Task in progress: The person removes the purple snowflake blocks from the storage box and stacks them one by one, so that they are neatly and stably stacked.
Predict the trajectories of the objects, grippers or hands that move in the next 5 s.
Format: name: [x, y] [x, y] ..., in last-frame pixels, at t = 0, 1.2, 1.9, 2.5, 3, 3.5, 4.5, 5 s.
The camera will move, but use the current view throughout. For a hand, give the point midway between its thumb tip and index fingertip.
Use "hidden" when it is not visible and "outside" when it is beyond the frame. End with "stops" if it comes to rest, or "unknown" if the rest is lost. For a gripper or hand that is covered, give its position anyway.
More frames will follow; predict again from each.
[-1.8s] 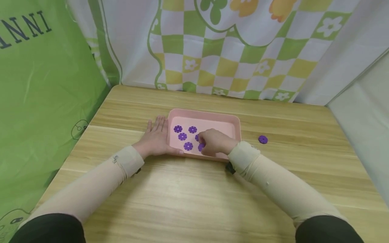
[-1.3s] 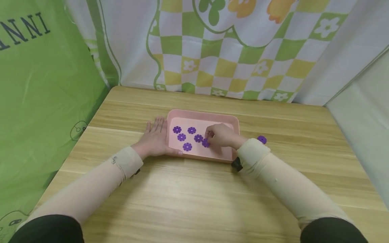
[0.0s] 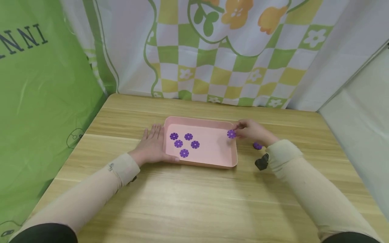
purple snowflake block: [232, 134] [259, 140] [259, 144] stops
right hand: [236, 131] [265, 137] [265, 142] [264, 143] [263, 142] [263, 142] [264, 141] [253, 128]

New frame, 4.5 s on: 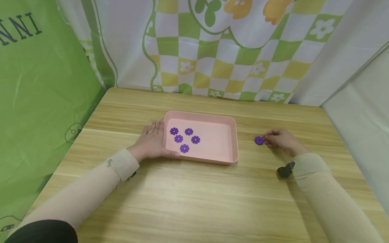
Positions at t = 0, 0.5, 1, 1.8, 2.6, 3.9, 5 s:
purple snowflake block: [195, 140] [195, 140] [195, 140] [195, 140] [194, 140] [209, 129] [244, 127]
right hand: [266, 137] [255, 124] [225, 121] [198, 134] [199, 140] [214, 127] [249, 124]

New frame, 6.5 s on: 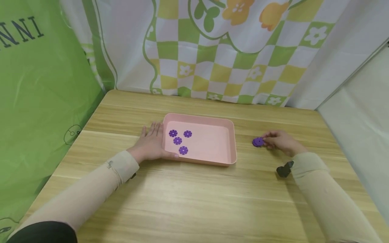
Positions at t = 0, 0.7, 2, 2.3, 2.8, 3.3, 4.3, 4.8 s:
right hand: [263, 139] [263, 140] [262, 139] [262, 137] [245, 125] [219, 121] [189, 132] [190, 134]

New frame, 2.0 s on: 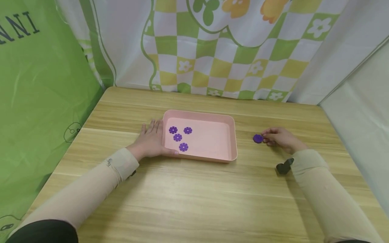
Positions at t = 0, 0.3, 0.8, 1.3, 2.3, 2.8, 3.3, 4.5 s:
purple snowflake block: [188, 130] [188, 130] [188, 130] [188, 130] [188, 130] [186, 130] [193, 128] [232, 119]
right hand: [263, 135] [263, 134] [246, 121] [219, 117] [189, 129] [190, 131] [197, 126] [237, 118]

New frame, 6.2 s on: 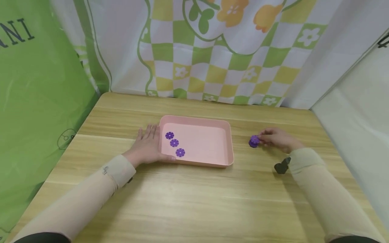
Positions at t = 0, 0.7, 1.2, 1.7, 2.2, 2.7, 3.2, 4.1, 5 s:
right hand: [259, 138] [260, 139] [259, 139] [259, 140] [260, 136] [249, 124] [231, 119] [191, 136] [183, 152]

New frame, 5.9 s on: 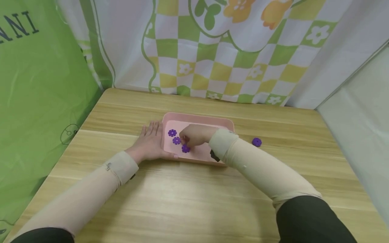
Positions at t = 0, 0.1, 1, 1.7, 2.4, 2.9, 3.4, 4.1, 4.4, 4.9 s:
purple snowflake block: [186, 148] [188, 148] [215, 131] [231, 127] [248, 129] [256, 134] [260, 138] [258, 140] stops
right hand: [190, 145] [192, 144] [220, 129] [236, 126] [253, 127] [261, 133] [264, 137] stops

